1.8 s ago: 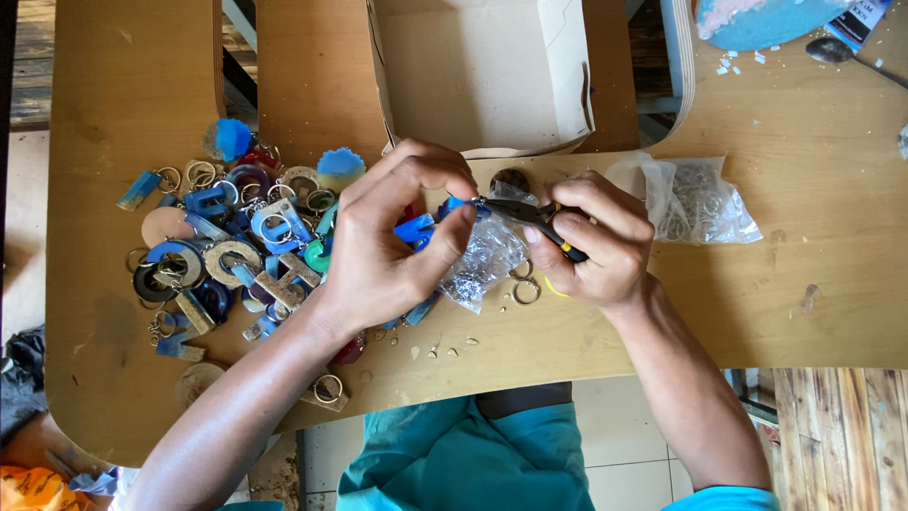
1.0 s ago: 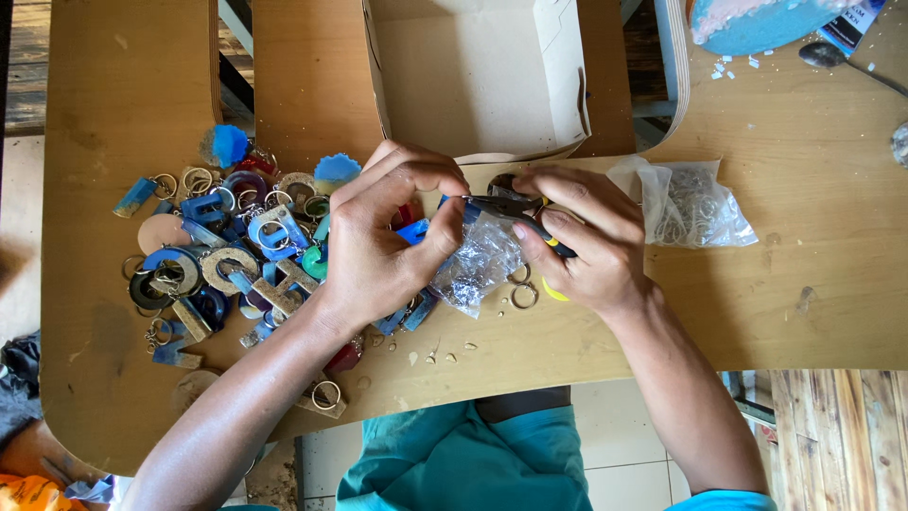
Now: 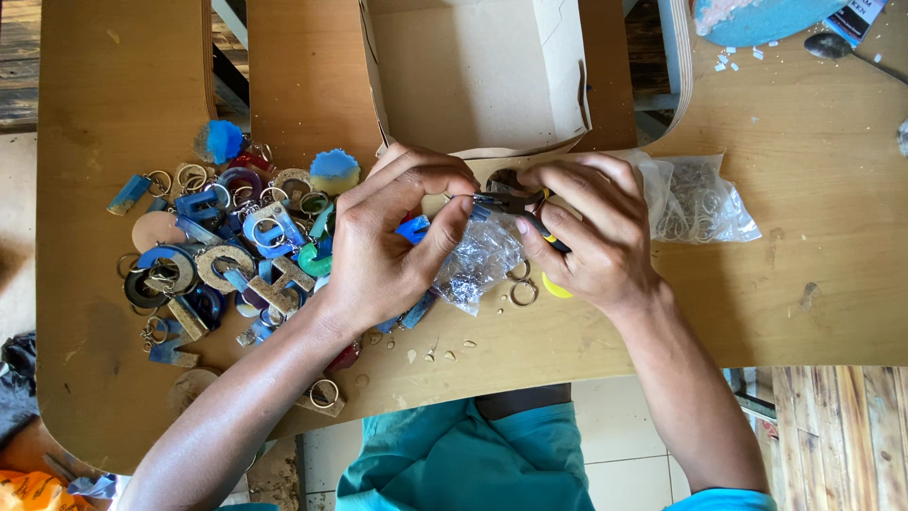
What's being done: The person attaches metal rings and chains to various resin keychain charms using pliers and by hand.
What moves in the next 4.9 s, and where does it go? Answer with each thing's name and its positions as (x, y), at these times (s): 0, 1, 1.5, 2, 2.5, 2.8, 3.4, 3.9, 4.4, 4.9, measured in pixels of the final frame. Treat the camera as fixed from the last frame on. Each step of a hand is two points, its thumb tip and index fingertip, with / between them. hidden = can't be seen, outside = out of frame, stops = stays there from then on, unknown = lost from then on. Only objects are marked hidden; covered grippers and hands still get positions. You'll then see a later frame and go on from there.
black pliers with yellow bands: (525, 210) (541, 210) (537, 214) (540, 207) (560, 197) (579, 183) (663, 160) (714, 153) (823, 110) (757, 120)
blue number 5 keychain: (471, 212) (483, 236) (461, 251) (272, 250) (242, 252) stops
left hand: (465, 194)/(471, 198) (480, 208)/(481, 213) (451, 228)/(457, 234) (247, 239)/(257, 238) (214, 229)/(223, 234) (227, 207)/(232, 205) (534, 277)/(541, 268) (529, 279)/(542, 278) (606, 215)/(616, 231) (636, 198)/(638, 207)
right hand: (523, 214)/(534, 215) (542, 216)/(545, 215) (542, 228)/(542, 224) (534, 213)/(553, 221) (548, 201)/(532, 188) (567, 194)/(554, 177) (637, 174)/(629, 161) (668, 162)/(668, 149) (781, 139)/(777, 113) (732, 151)/(727, 127)

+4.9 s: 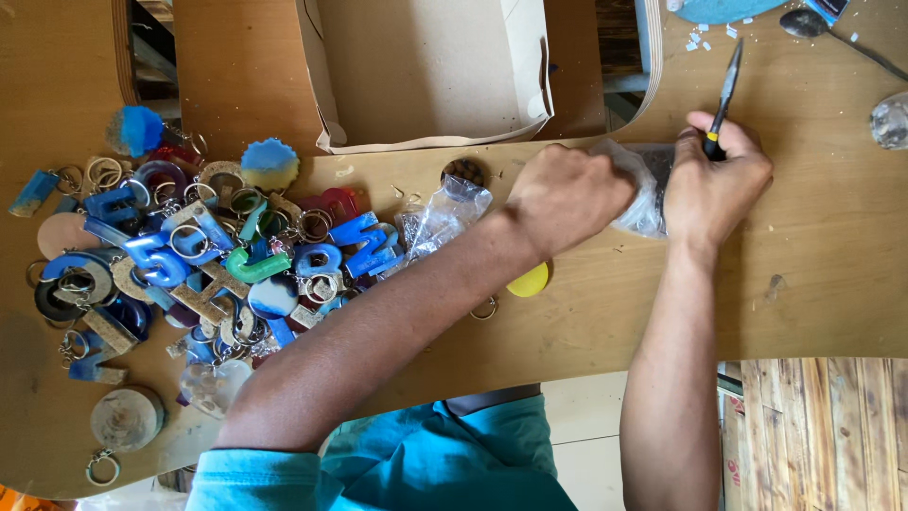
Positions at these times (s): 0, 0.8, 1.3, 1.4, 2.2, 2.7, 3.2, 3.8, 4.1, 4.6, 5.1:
black pliers with yellow bands: (722, 105) (708, 105) (737, 91) (704, 102) (560, 169) (606, 139) (620, 134) (624, 132) (623, 131) (619, 132) (614, 136)
metal key ring with chain: hidden hidden (570, 181) (560, 184) (519, 189) (540, 190) (549, 178) (556, 177) (554, 177) (552, 179) (547, 180)
small clear bag of screw eyes: (440, 220) (440, 220) (440, 220) (440, 220) (440, 220) (445, 269) (488, 251) (477, 256) stops
bright blue resin letter charm: (365, 244) (365, 244) (365, 244) (365, 244) (365, 244) (365, 244) (365, 244) (365, 244) (365, 244) (342, 219) (310, 209)
left hand: (598, 189)/(600, 198) (605, 178)/(612, 190) (550, 181)/(555, 185) (541, 185)/(541, 192) (476, 191)/(486, 196) (441, 269)/(460, 189) (485, 279)/(516, 193) (376, 272)/(398, 195) (381, 279)/(418, 186) (376, 248)/(385, 161) (373, 253)/(365, 200)
right hand: (696, 139)/(691, 113) (688, 141)/(679, 112) (691, 121)/(684, 103) (649, 136)/(647, 113) (522, 212)/(524, 199) (559, 184)/(563, 181) (574, 182)/(579, 168) (577, 180)/(581, 170) (578, 180)/(582, 168) (573, 182)/(577, 172) (568, 184)/(571, 174)

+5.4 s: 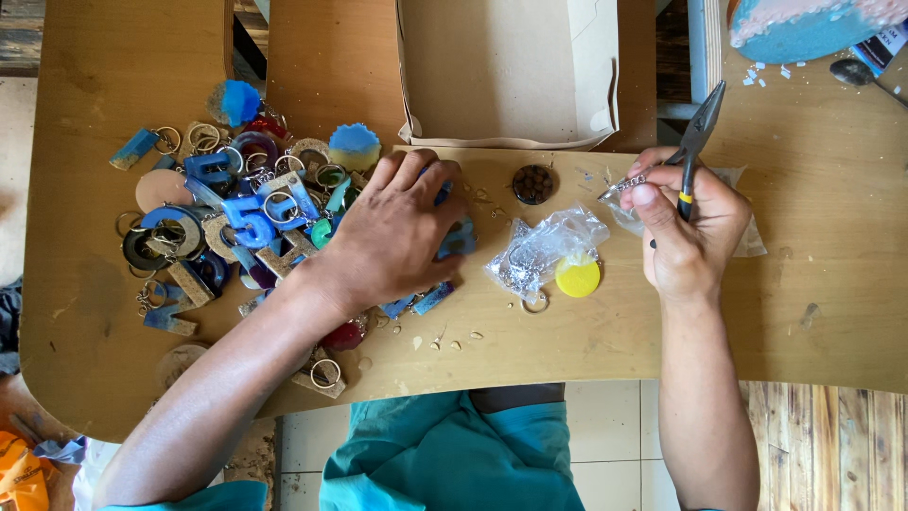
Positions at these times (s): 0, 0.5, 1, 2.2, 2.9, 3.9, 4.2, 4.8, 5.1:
black pliers with yellow bands: (690, 150) (689, 152) (683, 153) (678, 152) (675, 153) (660, 155) (661, 157) (656, 162) (652, 165)
metal key ring with chain: (619, 187) (620, 188) (616, 190) (607, 192) (606, 192) (596, 195) (596, 197) (593, 202) (590, 206)
blue and gold letter B charm: (457, 237) (504, 251) (485, 264) (476, 93) (368, 146) (318, 162) stops
left hand: (463, 263)/(453, 212) (481, 270)/(527, 226) (479, 284)/(508, 245) (491, 109)/(485, 68) (388, 167)/(388, 127) (353, 192)/(341, 140) (405, 186)/(394, 147) (523, 198)/(529, 181) (482, 219)/(482, 196)
right hand: (641, 191)/(639, 185) (641, 194)/(642, 183) (635, 194)/(637, 183) (631, 195)/(631, 187) (627, 195)/(630, 190) (615, 197)/(618, 193) (615, 199)/(618, 195) (608, 200)/(613, 195) (604, 205)/(606, 201)

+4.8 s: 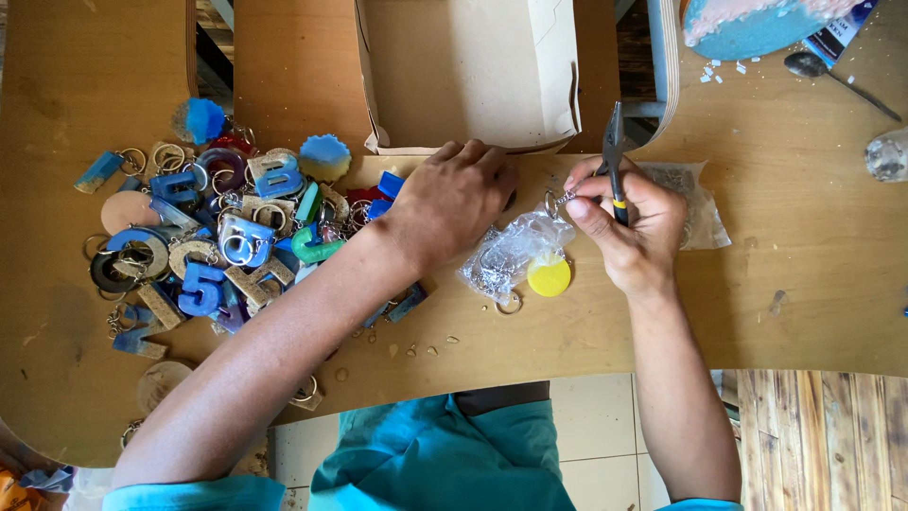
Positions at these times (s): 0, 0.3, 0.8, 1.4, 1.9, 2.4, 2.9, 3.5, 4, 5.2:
black pliers with yellow bands: (614, 160) (610, 163) (593, 180) (615, 174) (610, 171) (625, 162) (579, 184) (568, 196) (553, 211) (554, 223)
yellow round resin charm: (549, 275) (549, 275) (549, 275) (556, 278) (560, 281) (549, 256) (491, 207) (487, 216) (460, 191) (460, 198)
metal key ring with chain: (558, 202) (555, 206) (550, 214) (555, 212) (554, 214) (568, 204) (536, 211) (530, 216) (508, 196) (508, 200)
dark brown round resin charm: (504, 193) (495, 196) (479, 202) (449, 213) stops
left hand: (494, 201)/(499, 184) (453, 224)/(452, 201) (541, 223)/(536, 204) (548, 274)/(559, 273) (548, 290)/(554, 260) (551, 277)/(559, 251) (534, 209)/(536, 200) (530, 222)/(526, 215) (510, 201)/(506, 197) (512, 202)/(507, 200)
right hand: (571, 199)/(576, 194) (567, 204)/(570, 200) (554, 218)/(562, 210) (573, 212)/(579, 201) (578, 207)/(573, 204) (585, 205)/(582, 199) (542, 214)/(542, 208) (532, 219)/(533, 211) (561, 222)/(538, 218) (567, 233)/(550, 239)

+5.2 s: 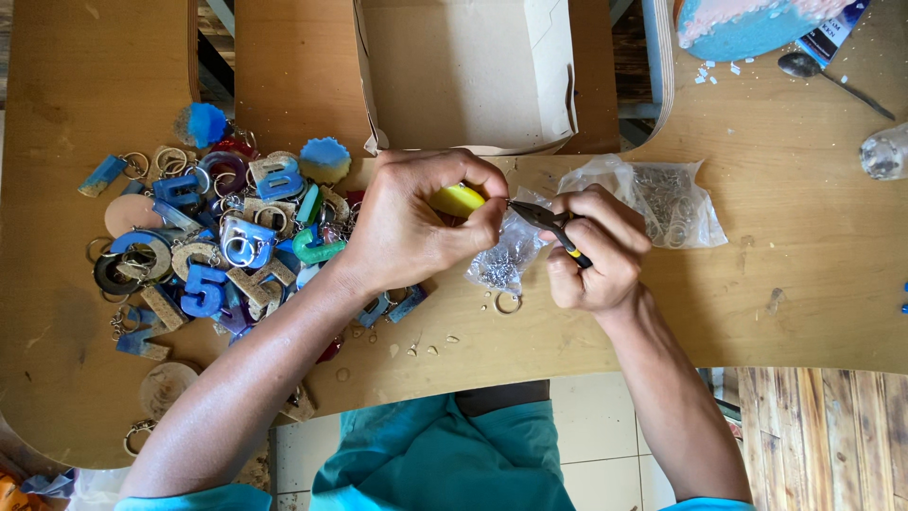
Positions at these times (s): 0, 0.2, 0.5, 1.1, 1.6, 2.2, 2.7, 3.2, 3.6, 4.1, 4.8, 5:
yellow round resin charm: (458, 200) (459, 202) (460, 198) (486, 190) (488, 195) (486, 191) (510, 188) (508, 199) hidden hidden (498, 239) (494, 249)
metal key ring with chain: (505, 202) (506, 205) (506, 204) (506, 214) (505, 215) (508, 203) (513, 192) (507, 202) (505, 198) (508, 198) (513, 211) (511, 219)
left hand: (509, 204)/(503, 202) (507, 204)/(505, 202) (508, 202)/(505, 198) (483, 208)/(508, 195) (462, 219)/(507, 205) (478, 200)/(503, 184) (500, 194)/(511, 181) (488, 199)/(497, 199) (487, 196)/(497, 196) (497, 199)/(501, 196) (497, 213)/(502, 214) (495, 220)/(504, 224)
right hand: (564, 234)/(547, 240) (566, 233)/(553, 239) (570, 228)/(565, 238) (567, 243)/(554, 241) (562, 246)/(549, 244) (563, 239)/(544, 238) (567, 233)/(548, 230) (561, 232)/(545, 228) (553, 235)/(547, 223) (545, 244)/(532, 228) (549, 243)/(531, 219) (547, 257)/(537, 222)

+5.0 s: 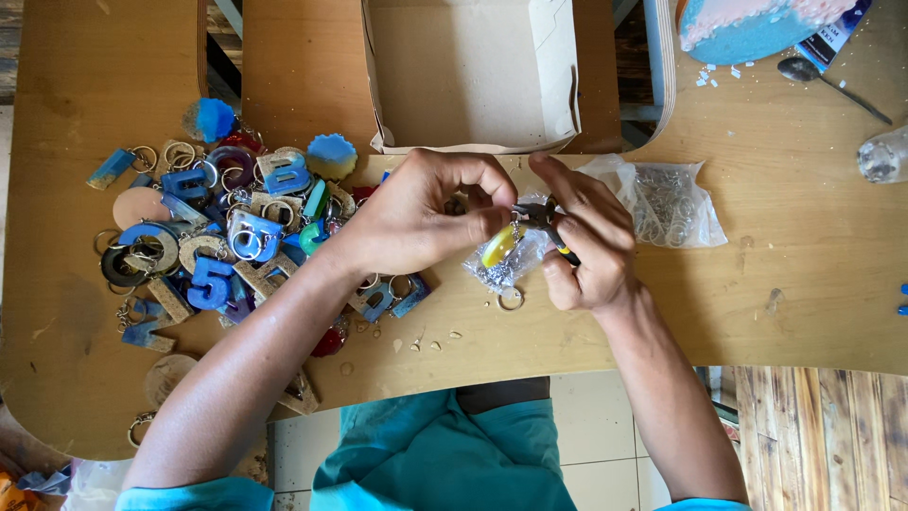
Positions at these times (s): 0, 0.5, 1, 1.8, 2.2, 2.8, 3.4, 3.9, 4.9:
black pliers with yellow bands: (546, 221) (543, 228) (556, 220) (557, 216) (559, 215) (549, 217) (539, 228) (544, 207) (524, 203)
yellow round resin charm: (498, 247) (501, 250) (426, 255) (292, 216) (296, 215) (297, 188) stops
metal key ring with chain: (515, 217) (513, 221) (434, 227) hidden hidden (269, 168) (269, 168) (269, 168) hidden
left hand: (501, 216)/(510, 220) (507, 231)/(509, 229) (403, 244)/(405, 234) (248, 210)/(247, 213) (273, 211)/(265, 203) (499, 242)/(495, 188) (553, 233)/(552, 208) (537, 200)/(537, 190) (513, 187)/(513, 182)
right hand: (552, 252)/(541, 219) (551, 241)/(536, 234) (562, 235)/(534, 211) (558, 231)/(530, 209) (562, 235)/(530, 209) (552, 234)/(526, 210) (547, 240)/(532, 216) (574, 247)/(557, 223) (901, 292)/outside

